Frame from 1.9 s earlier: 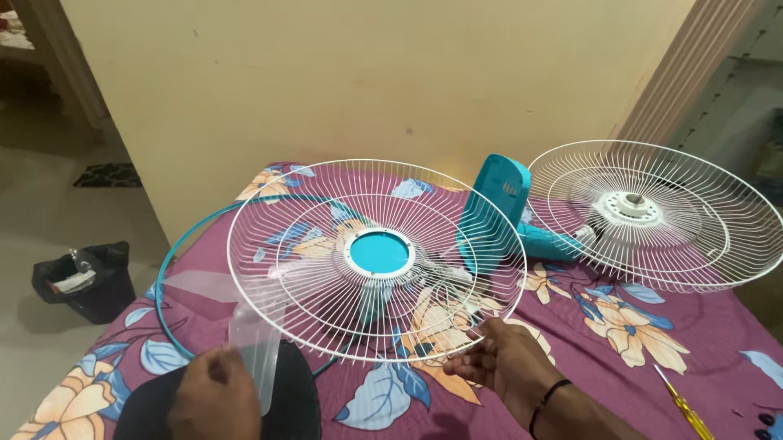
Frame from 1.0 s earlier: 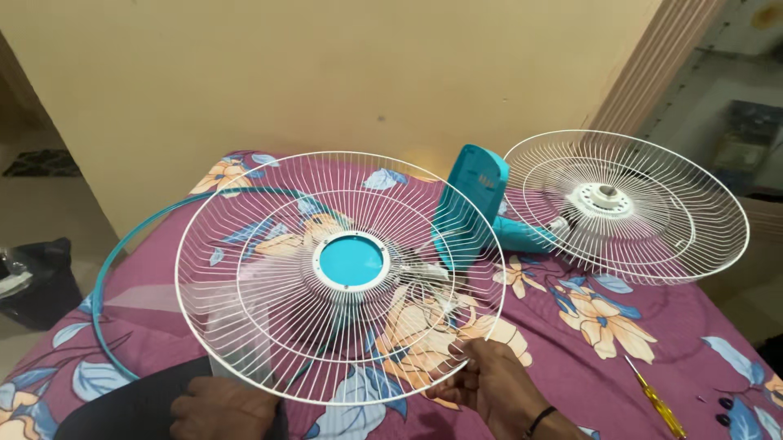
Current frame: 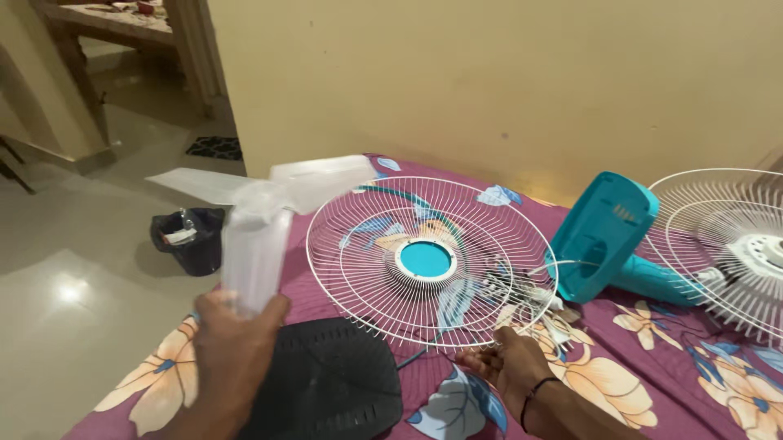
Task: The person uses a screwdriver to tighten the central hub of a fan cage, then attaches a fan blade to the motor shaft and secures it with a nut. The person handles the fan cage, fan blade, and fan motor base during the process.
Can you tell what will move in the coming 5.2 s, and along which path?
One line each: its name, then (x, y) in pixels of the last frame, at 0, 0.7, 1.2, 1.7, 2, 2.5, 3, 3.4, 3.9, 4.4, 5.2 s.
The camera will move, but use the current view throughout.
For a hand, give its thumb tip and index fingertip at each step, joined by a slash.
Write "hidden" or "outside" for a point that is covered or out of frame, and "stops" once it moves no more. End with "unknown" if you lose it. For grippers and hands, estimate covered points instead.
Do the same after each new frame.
translucent three-wing fan blade: (261, 202) (385, 203) (577, 255) (752, 340) outside outside outside outside outside outside outside
left hand: (284, 300)/(229, 300) (387, 306)/(337, 293) (564, 388)/(496, 343) outside/(653, 439) outside outside outside outside outside outside outside/(777, 337)
right hand: (498, 332)/(483, 346) (533, 325)/(527, 328) (626, 305)/(580, 326) (735, 406)/(699, 390) outside outside outside outside outside outside outside/(770, 420)

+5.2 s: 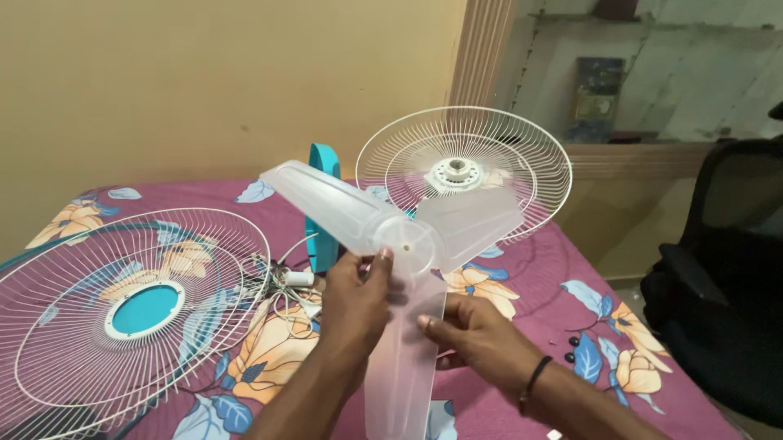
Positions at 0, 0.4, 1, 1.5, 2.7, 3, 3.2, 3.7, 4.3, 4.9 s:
translucent three-wing fan blade: (406, 248) (430, 231) (534, 219) (586, 201) (562, 188) (576, 177) (580, 177) (578, 190) (570, 201) (596, 170)
teal fan body with motor and white rear grille: (444, 185) (444, 185) (444, 185) (446, 202) (455, 198) (462, 200) (470, 202) (483, 210) (511, 197) (560, 198)
left hand: (389, 254)/(395, 264) (408, 213)/(403, 232) (442, 196)/(432, 205) (353, 239)/(326, 229) (374, 214)/(350, 215) (379, 227)/(352, 232) (380, 236)/(349, 242) (378, 249)/(350, 256) (387, 245)/(328, 235) (493, 200)/(460, 173)
right hand: (424, 322)/(412, 327) (527, 227)/(521, 220) (576, 225)/(573, 241) (598, 211)/(593, 214) (552, 215)/(570, 200) (568, 206)/(586, 189) (572, 207)/(591, 188) (573, 218)/(586, 203) (583, 215)/(582, 215) (607, 185)/(602, 188)

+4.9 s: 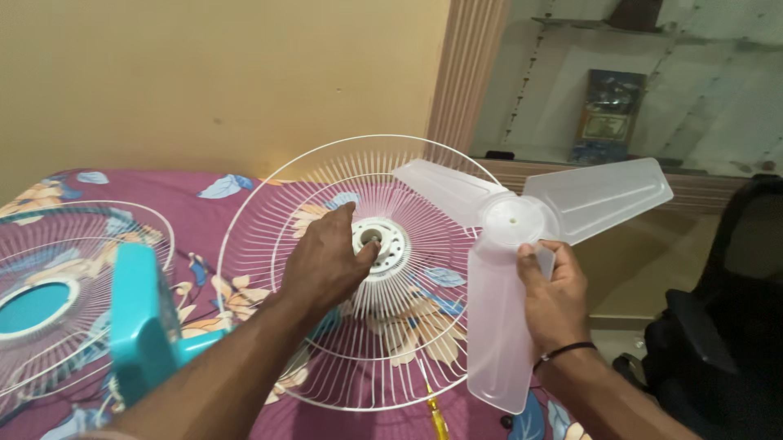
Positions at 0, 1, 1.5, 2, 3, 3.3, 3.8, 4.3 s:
translucent three-wing fan blade: (513, 222) (490, 216) (457, 235) (396, 258) (369, 250) stops
left hand: (376, 245)/(348, 205) (376, 250)/(365, 241) (378, 268)/(363, 251) (369, 282)/(346, 280) (352, 276)/(337, 274) (354, 270)/(336, 267) (349, 268)/(338, 258) (348, 266)/(347, 265)
right hand: (521, 245)/(518, 246) (503, 246)/(501, 245) (474, 263)/(466, 260) (419, 286)/(416, 274) (393, 274)/(392, 261) (391, 273)/(394, 260) (388, 276)/(389, 264) (386, 279)/(382, 281)

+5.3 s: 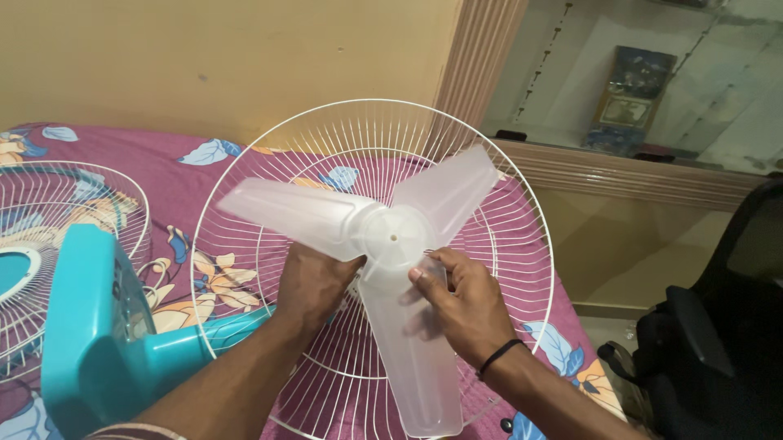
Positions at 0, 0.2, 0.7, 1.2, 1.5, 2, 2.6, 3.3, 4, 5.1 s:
left hand: (369, 249)/(363, 245) (370, 247)/(366, 240) (372, 251)/(364, 244) (371, 245)/(365, 244) (372, 246)/(369, 236) (372, 248)/(368, 245) (375, 251)/(366, 250) (371, 250)/(361, 247) (361, 252)/(340, 230) (380, 268)/(381, 259)
right hand: (414, 269)/(409, 269) (410, 269)/(404, 271) (411, 271)/(408, 273) (409, 271)/(407, 274) (410, 271)/(408, 273) (411, 273)/(409, 272) (414, 266)/(413, 263) (412, 273)/(411, 279) (408, 277)/(412, 286) (412, 255)/(409, 258)

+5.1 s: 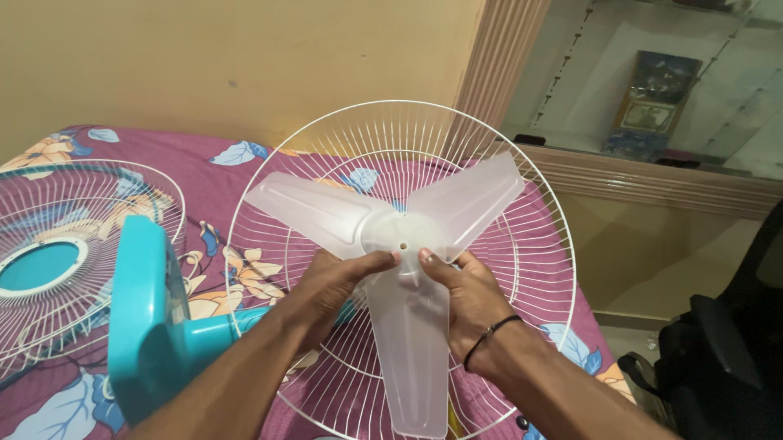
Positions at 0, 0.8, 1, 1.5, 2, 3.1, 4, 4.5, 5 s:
translucent three-wing fan blade: (404, 247) (411, 254) (413, 257) (408, 254) (402, 245) (402, 231) (398, 227) (398, 210) (413, 197)
teal fan body with motor and white rear grille: (365, 293) (365, 293) (365, 293) (365, 293) (365, 293) (365, 293) (365, 293) (365, 293) (370, 245)
left hand: (394, 262)/(394, 255) (402, 275)/(398, 256) (403, 277)/(399, 256) (399, 273)/(394, 261) (388, 251)/(367, 231) (389, 232)/(369, 244) (387, 216)/(369, 212) (364, 207)/(339, 178) (288, 259)/(236, 219)
right hand: (424, 251)/(422, 255) (429, 259)/(429, 257) (430, 262)/(432, 262) (425, 265)/(425, 267) (420, 255)/(416, 269) (416, 240)/(410, 261) (415, 233)/(434, 245) (414, 222)/(430, 240) (433, 202)/(441, 221)

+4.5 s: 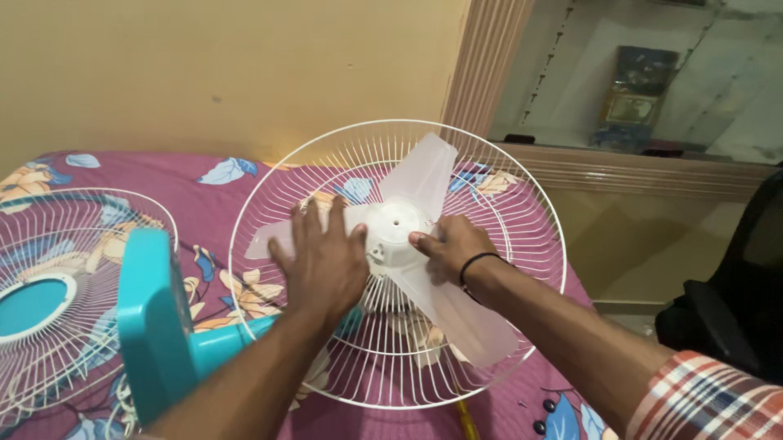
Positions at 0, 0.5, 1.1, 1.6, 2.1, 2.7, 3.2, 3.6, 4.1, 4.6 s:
translucent three-wing fan blade: (396, 226) (410, 211) (409, 221) (400, 235) (402, 239) (412, 244) (408, 252) (409, 260) (412, 268) (420, 313)
teal fan body with motor and white rear grille: (367, 287) (372, 271) (375, 279) (370, 288) (367, 300) (367, 300) (367, 300) (375, 311) (372, 321) (372, 321)
left hand: (361, 227)/(334, 197) (285, 286)/(227, 247) (280, 324)/(224, 270) (271, 330)/(218, 273) (351, 257)/(342, 220) (403, 247)/(402, 228) (392, 249)/(393, 238) (392, 254)/(389, 252) (398, 284)/(390, 254) (314, 339)/(298, 293)
right hand: (413, 238)/(431, 255) (432, 216)/(441, 235) (434, 218)/(447, 235) (419, 243)/(433, 248) (411, 254)/(429, 274) (412, 284)/(430, 294) (534, 236)/(529, 262) (560, 287)/(549, 299) (552, 282)/(600, 262) (415, 335)/(445, 264)

